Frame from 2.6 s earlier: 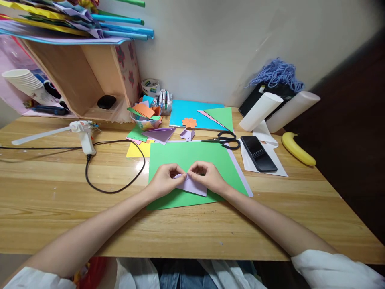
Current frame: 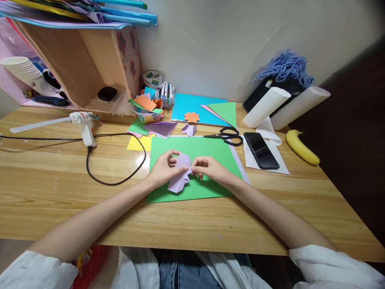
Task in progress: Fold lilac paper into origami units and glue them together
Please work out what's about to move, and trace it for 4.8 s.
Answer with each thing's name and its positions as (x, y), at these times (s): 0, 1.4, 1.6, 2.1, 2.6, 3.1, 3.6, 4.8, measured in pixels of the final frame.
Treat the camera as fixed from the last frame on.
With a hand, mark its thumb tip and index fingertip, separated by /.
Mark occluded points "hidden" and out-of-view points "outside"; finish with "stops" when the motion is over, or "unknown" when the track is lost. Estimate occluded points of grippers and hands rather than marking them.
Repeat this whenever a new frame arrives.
folded lilac origami paper: (180, 173) (189, 182) (189, 183) (189, 181) (181, 161) (183, 161) (184, 177) (184, 175)
left hand: (190, 169)/(183, 157) (189, 172)/(189, 159) (189, 173)/(189, 160) (187, 170)/(187, 158) (177, 151)/(173, 147) (176, 150)/(175, 147) (191, 166)/(188, 172) (188, 164)/(192, 164)
right hand: (190, 170)/(192, 173) (189, 173)/(191, 171) (189, 173)/(192, 172) (189, 169)/(193, 170) (197, 153)/(193, 158) (193, 159)/(194, 161) (190, 162)/(191, 163) (194, 169)/(182, 161)

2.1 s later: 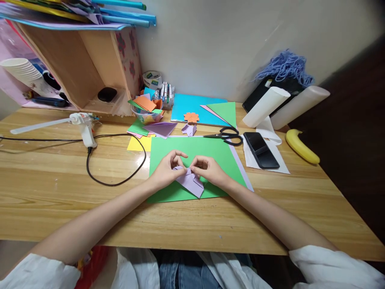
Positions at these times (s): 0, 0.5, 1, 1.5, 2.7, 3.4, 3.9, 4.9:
folded lilac origami paper: (189, 181) (181, 161) (183, 161) (184, 177) (184, 175) (184, 172) (185, 175) (185, 176)
left hand: (187, 170)/(187, 158) (178, 152)/(173, 147) (176, 151)/(175, 147) (191, 166)/(188, 173) (188, 164)/(192, 164) (187, 162)/(186, 156) (189, 166)/(190, 155) (189, 167)/(190, 157)
right hand: (189, 169)/(193, 170) (197, 153)/(193, 158) (193, 159)/(194, 161) (191, 162)/(192, 164) (194, 170)/(182, 161) (192, 163)/(191, 164) stops

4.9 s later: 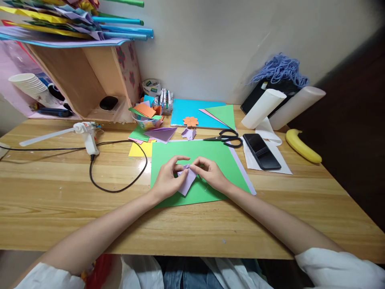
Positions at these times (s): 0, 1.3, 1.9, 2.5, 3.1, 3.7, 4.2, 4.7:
folded lilac origami paper: (186, 180) (184, 175) (180, 170) (187, 168) (191, 167) (190, 165) (188, 169) (187, 170)
left hand: (190, 171)/(190, 161) (185, 167)/(186, 157) (185, 164)/(181, 153) (186, 167)/(184, 166) stops
right hand: (191, 167)/(193, 171) (194, 165)/(198, 168) (189, 172)/(189, 171) (195, 160)/(194, 160) (200, 162)/(191, 158) (196, 165)/(190, 153) (198, 166)/(187, 161) (197, 167)/(187, 163)

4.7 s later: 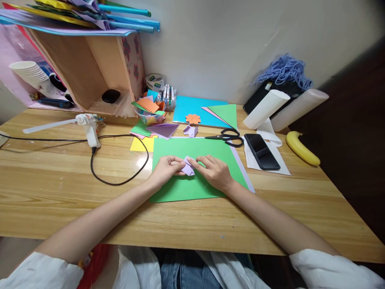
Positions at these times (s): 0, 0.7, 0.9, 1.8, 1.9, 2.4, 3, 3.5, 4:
right hand: (198, 164)/(188, 159) (196, 168)/(188, 164) (196, 162)/(191, 157) (193, 164)/(199, 172) (194, 164)/(200, 173) (194, 163)/(199, 173) (191, 169)/(196, 178) (190, 174)/(195, 180) (193, 169)/(194, 181)

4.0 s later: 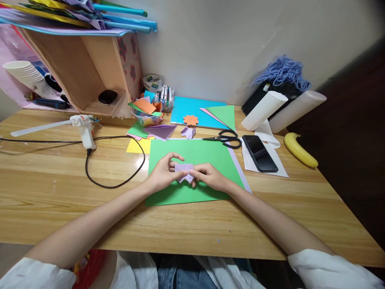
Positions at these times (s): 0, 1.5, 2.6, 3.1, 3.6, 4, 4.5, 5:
folded lilac origami paper: (184, 173) (185, 164) (185, 167) (185, 165) (187, 166) (183, 164) (183, 168) (184, 167)
left hand: (189, 173)/(183, 161) (189, 173)/(182, 157) (187, 169)/(183, 170) (186, 163)/(182, 167) (187, 166)/(183, 168) (185, 162)/(182, 167) (188, 164)/(185, 168) (189, 173)/(186, 168)
right hand: (189, 172)/(191, 184) (187, 173)/(187, 174) (190, 166)/(192, 167) (188, 168)/(194, 171) (187, 172)/(191, 173) (191, 166)/(190, 158) (189, 167)/(189, 169) (188, 167)/(190, 169)

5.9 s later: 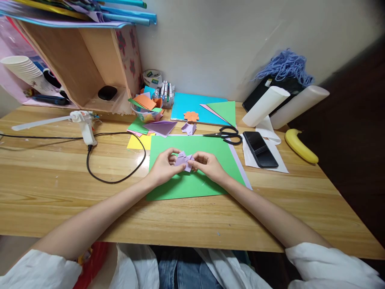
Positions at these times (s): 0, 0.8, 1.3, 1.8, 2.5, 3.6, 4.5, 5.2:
folded lilac origami paper: (184, 161) (186, 166) (186, 163) (185, 161) (174, 149) stops
left hand: (189, 166)/(182, 156) (189, 170)/(186, 156) (190, 169)/(184, 156) (187, 165)/(181, 153) (179, 153)/(171, 144) stops
right hand: (188, 163)/(191, 164) (189, 163)/(192, 167) (187, 169)/(189, 166) (189, 168)/(187, 163) (190, 171)/(188, 156) (190, 166)/(193, 161) (192, 163)/(195, 159) (192, 163)/(198, 158)

